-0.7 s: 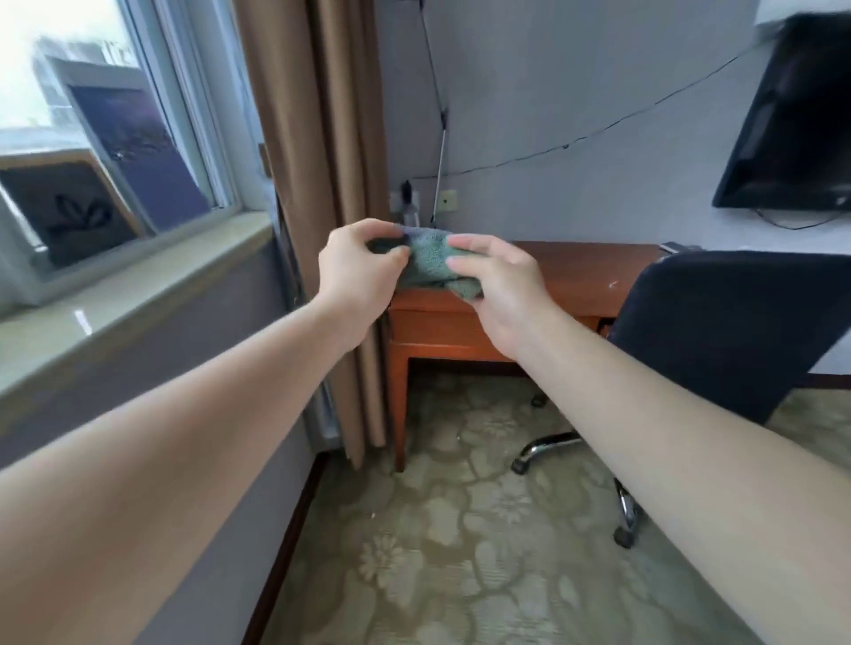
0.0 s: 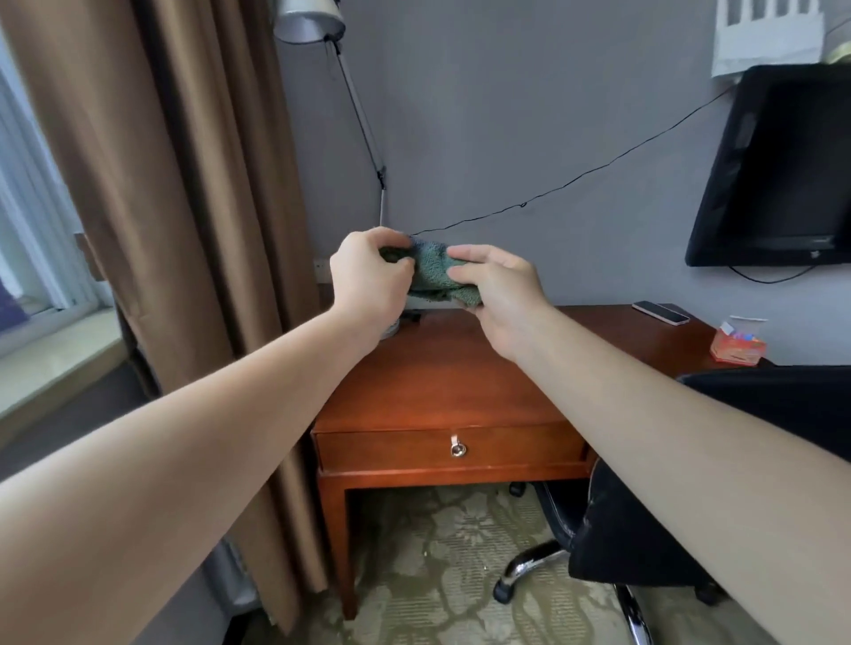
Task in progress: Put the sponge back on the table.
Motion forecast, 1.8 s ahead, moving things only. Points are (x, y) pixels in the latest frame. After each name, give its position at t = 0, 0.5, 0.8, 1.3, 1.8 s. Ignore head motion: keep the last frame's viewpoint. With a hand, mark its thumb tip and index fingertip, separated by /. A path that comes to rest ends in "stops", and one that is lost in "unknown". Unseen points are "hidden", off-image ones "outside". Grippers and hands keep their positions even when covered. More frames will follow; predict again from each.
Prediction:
green sponge cloth: (429, 271) (441, 249) (430, 263) (426, 354) (429, 397)
left hand: (400, 256)/(412, 237) (417, 240)/(426, 225) (409, 255)/(415, 243) (406, 348)/(409, 338) (411, 394)/(406, 385)
right hand: (445, 280)/(444, 256) (450, 251)/(447, 236) (439, 264)/(435, 252) (440, 353)/(430, 344) (442, 394)/(431, 389)

